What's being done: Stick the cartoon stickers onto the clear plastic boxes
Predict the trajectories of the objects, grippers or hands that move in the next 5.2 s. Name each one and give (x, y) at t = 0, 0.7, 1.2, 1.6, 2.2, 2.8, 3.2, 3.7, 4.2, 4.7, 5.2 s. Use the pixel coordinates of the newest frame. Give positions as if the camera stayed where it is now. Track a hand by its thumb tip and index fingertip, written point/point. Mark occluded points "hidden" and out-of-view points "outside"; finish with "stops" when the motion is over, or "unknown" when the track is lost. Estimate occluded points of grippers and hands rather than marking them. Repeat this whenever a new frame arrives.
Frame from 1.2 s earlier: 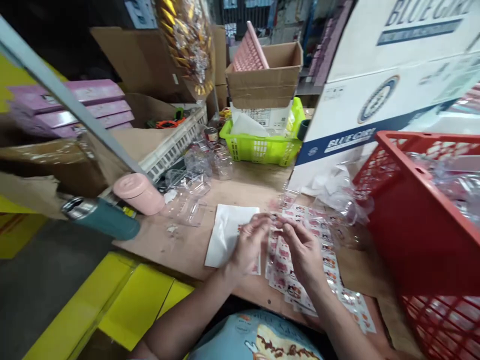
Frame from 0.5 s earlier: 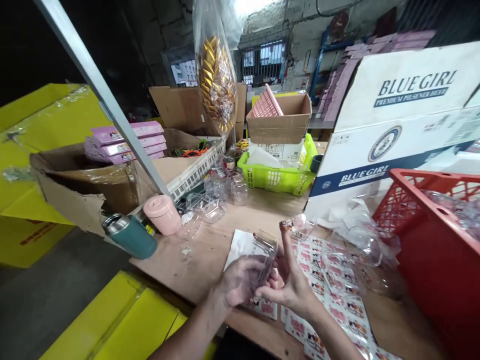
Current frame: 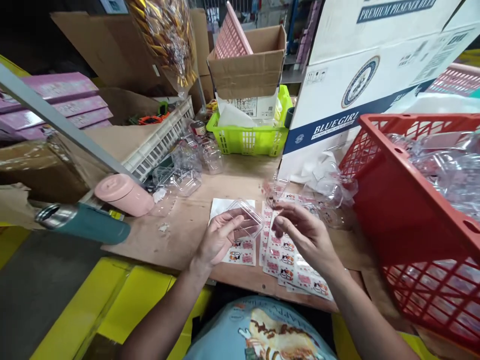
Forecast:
clear plastic box: (245, 219) (257, 220) (257, 220) (257, 219) (257, 219) (265, 221) (335, 167) (339, 163) stops
partly used white sticker sheet: (233, 232) (233, 232) (233, 232) (233, 232) (233, 232) (233, 232) (191, 243) (235, 247) (241, 252) (232, 223) (243, 236)
small cartoon sticker: (271, 204) (259, 222) (259, 222) (257, 221) (258, 220) (266, 222) (338, 166) stops
left hand: (245, 218)/(250, 211) (262, 228)/(264, 219) (262, 228)/(263, 218) (263, 228)/(263, 220) (263, 228)/(262, 218) (263, 225)/(270, 223) (212, 233)/(201, 214) (233, 230)/(230, 216) (229, 231)/(229, 223) (225, 220)/(226, 211) (236, 224)/(234, 217)
right hand: (273, 223)/(270, 209) (271, 228)/(269, 238) (269, 229)/(269, 238) (270, 228)/(269, 238) (269, 225)/(270, 237) (271, 236)/(283, 213) (330, 177)/(363, 154) (248, 233)/(241, 210) (250, 224)/(253, 204) (251, 221)/(253, 209) (252, 218)/(250, 224)

